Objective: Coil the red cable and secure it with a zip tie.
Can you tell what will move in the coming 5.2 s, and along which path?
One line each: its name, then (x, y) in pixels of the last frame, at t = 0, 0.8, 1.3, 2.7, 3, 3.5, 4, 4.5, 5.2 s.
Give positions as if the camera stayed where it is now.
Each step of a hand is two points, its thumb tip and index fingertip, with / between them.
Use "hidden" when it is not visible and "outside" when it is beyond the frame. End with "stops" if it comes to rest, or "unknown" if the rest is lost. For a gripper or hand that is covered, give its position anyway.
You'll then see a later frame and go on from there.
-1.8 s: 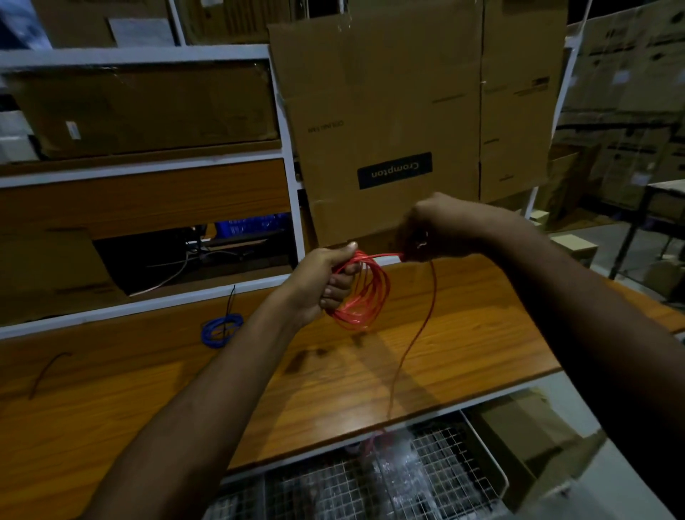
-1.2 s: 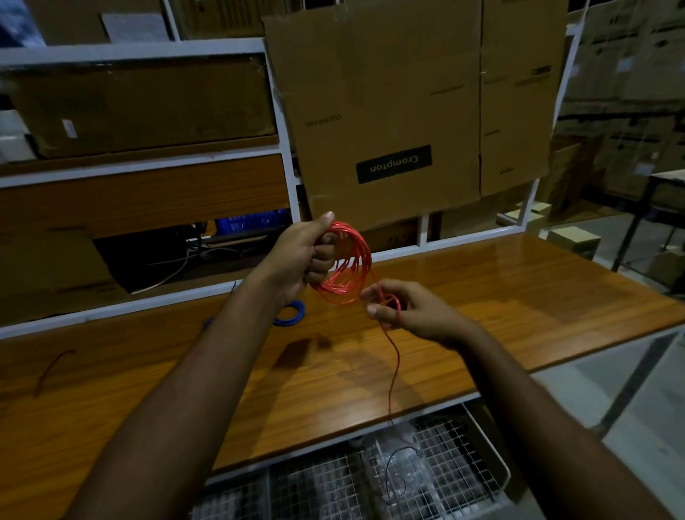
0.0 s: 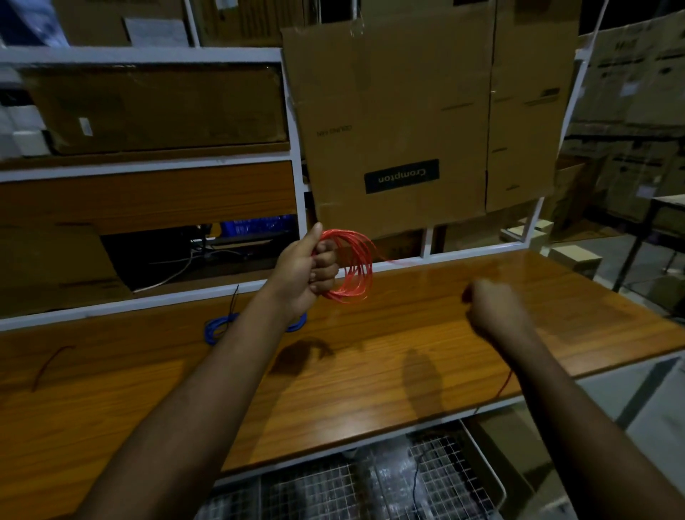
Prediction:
red cable: (345, 265) (373, 285) (371, 282) (360, 258) (373, 301) (379, 346) (359, 377) (381, 391) (388, 397)
left hand: (318, 226)/(321, 252) (348, 242)/(360, 266) (342, 235)/(358, 265) (334, 227)/(337, 248) (354, 257)/(360, 278) (356, 307)/(363, 333) (334, 346)/(335, 365) (360, 361)/(366, 379) (365, 359)/(368, 380)
right hand: (473, 301)/(466, 298) (370, 227)/(369, 224) (362, 227)/(365, 232) (363, 398)/(353, 380) (375, 261)/(356, 252) (385, 299)/(397, 315) (443, 473)/(428, 471) (374, 470)/(359, 457) (409, 370)/(419, 397)

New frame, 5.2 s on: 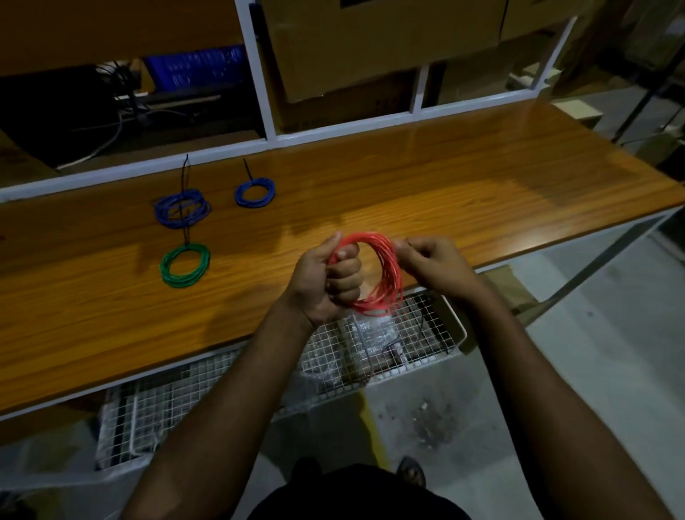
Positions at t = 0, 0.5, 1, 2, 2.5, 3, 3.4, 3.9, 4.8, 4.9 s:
red cable: (368, 272) (336, 230) (372, 294) (345, 269) (331, 238) (329, 231) (315, 230) (293, 226) (311, 238) (313, 235)
left hand: (342, 233)/(344, 256) (301, 202)/(310, 223) (353, 240)/(361, 268) (312, 226)/(317, 254) (287, 207)/(298, 233) (287, 198)/(294, 226) (272, 198)/(280, 225) (249, 194)/(258, 221) (268, 201)/(275, 231) (267, 196)/(274, 228)
right hand: (392, 243)/(402, 270) (386, 324)/(379, 316) (363, 248)/(364, 249) (386, 276)/(396, 301) (405, 295)/(408, 294) (367, 283)/(383, 274) (333, 291)/(355, 296) (366, 267)/(378, 267) (453, 239)/(438, 249) (438, 260)/(429, 269)

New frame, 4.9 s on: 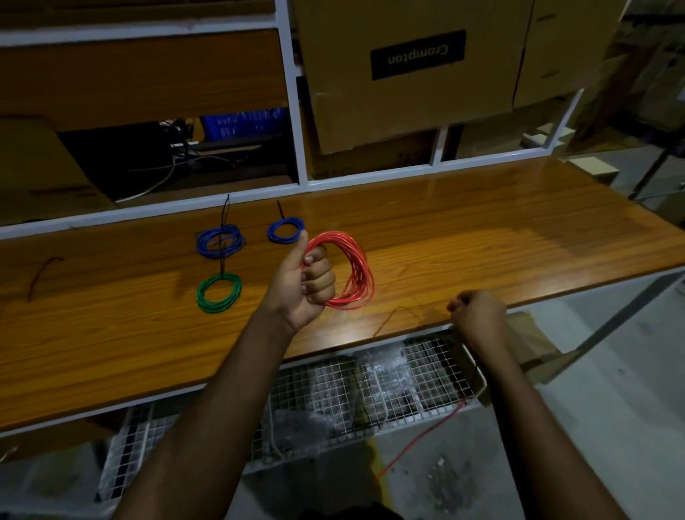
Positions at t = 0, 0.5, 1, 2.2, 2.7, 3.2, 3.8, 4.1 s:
red cable: (341, 270) (340, 266) (377, 301) (370, 263) (388, 303) (355, 268) (374, 268) (382, 312)
left hand: (305, 234)/(310, 262) (303, 232)/(315, 257) (357, 257)/(357, 288) (341, 235)/(358, 261) (368, 256)/(372, 283) (323, 236)/(338, 251) (336, 241)/(352, 261) (362, 268)/(378, 277)
right hand: (457, 301)/(449, 309) (411, 357)/(384, 375) (408, 237)/(394, 253) (366, 308)/(342, 301) (369, 253)/(399, 259) (423, 333)/(404, 305) (382, 310)/(353, 290) (345, 271)/(339, 256)

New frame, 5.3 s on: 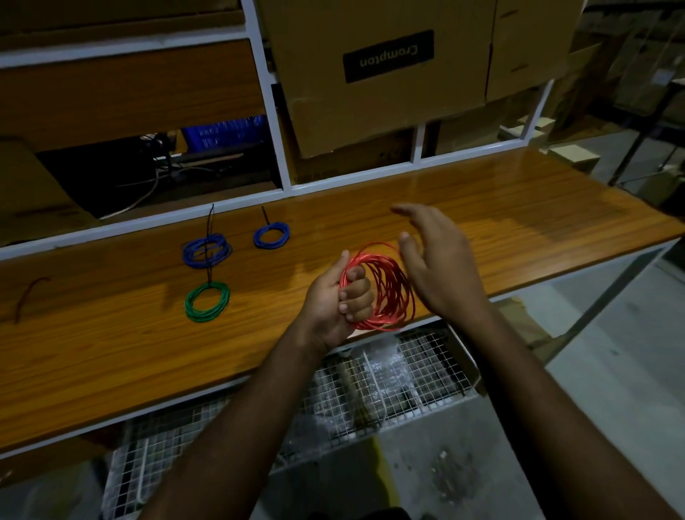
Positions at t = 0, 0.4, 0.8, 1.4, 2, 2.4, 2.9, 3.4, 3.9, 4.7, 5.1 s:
red cable: (379, 291) (384, 302) (392, 313) (365, 327) (169, 400) (93, 424) (53, 366) (40, 320) outside outside (4, 332)
black zip tie: (26, 294) (26, 294) (26, 294) (26, 294) (26, 294) (26, 294) (26, 294) (26, 294) (26, 294) (26, 294) (98, 317)
left hand: (348, 253)/(353, 279) (355, 262)/(363, 289) (359, 271)/(371, 298) (323, 301)/(343, 323) (129, 369)/(129, 407) (47, 400)/(98, 411) (38, 312)/(61, 347) (29, 286)/(44, 306) outside outside (5, 301)/outside
right hand: (404, 230)/(396, 203) (379, 264)/(355, 254) (392, 266)/(365, 254) (391, 303)/(367, 285) (196, 352)/(179, 380) (79, 380)/(87, 410) (23, 344)/(51, 324) (35, 288)/(48, 302) outside (62, 321)/(68, 327) (94, 290)/(109, 286)

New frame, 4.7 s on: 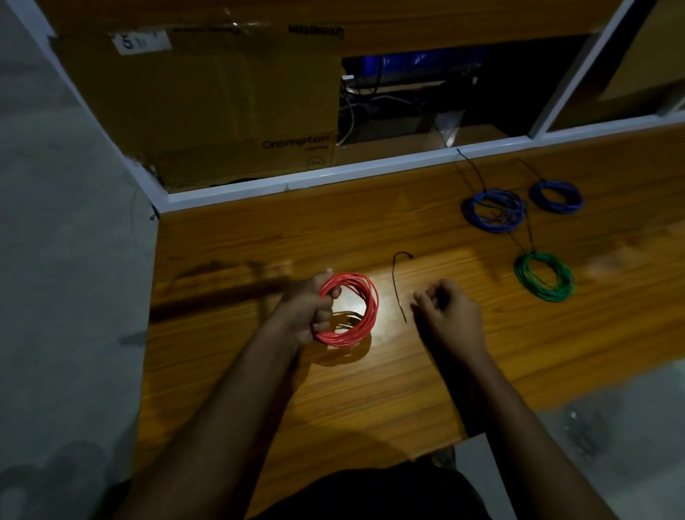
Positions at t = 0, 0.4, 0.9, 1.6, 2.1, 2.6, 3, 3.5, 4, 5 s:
red cable: (347, 309) (396, 310) (439, 307) (466, 316) (467, 294) (475, 336) (484, 342) stops
black zip tie: (394, 281) (393, 284) (422, 292) (445, 307) (456, 298) (488, 323) (488, 327) (485, 323) stops
left hand: (329, 273)/(334, 294) (373, 268)/(382, 296) (418, 260)/(426, 290) (454, 268)/(463, 282) (444, 273)/(445, 291) (464, 288)/(466, 296) (468, 290)/(474, 300) (471, 285)/(474, 295) stops
right hand: (416, 294)/(425, 302) (405, 253)/(411, 249) (435, 246)/(435, 245) (451, 257)/(457, 266) (467, 348)/(459, 339) (512, 300)/(525, 289) (506, 292)/(503, 283) (504, 287)/(498, 286) (504, 284)/(502, 287) (500, 283)/(500, 288)

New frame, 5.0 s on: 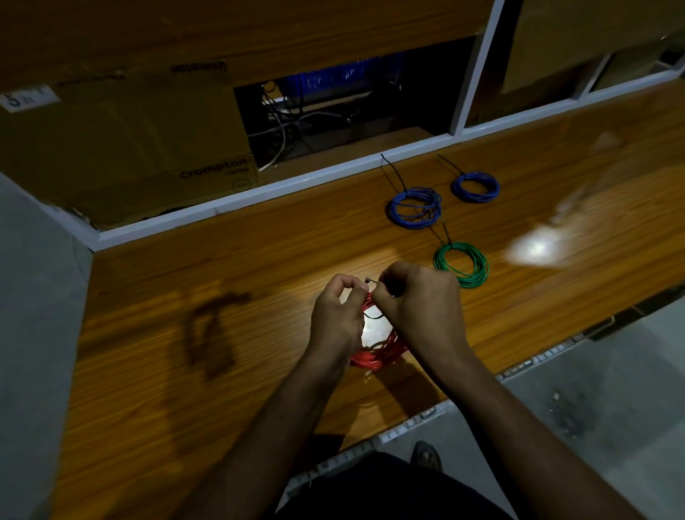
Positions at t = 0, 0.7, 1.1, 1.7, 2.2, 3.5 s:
red cable: (378, 333) (374, 334) (369, 328) (374, 332) (345, 339) (582, 359)
black zip tie: (375, 316) (372, 304) (368, 294) (363, 269) (332, 288) (583, 288)
left hand: (363, 283)/(365, 291) (363, 282)/(371, 287) (357, 278)/(364, 282) (345, 286)/(358, 291) (318, 292)/(329, 291) (550, 347)/(556, 364)
right hand: (377, 280)/(380, 284) (370, 277)/(372, 277) (366, 266)/(367, 280) (375, 223)/(365, 228) (340, 241)/(331, 245) (613, 336)/(583, 335)

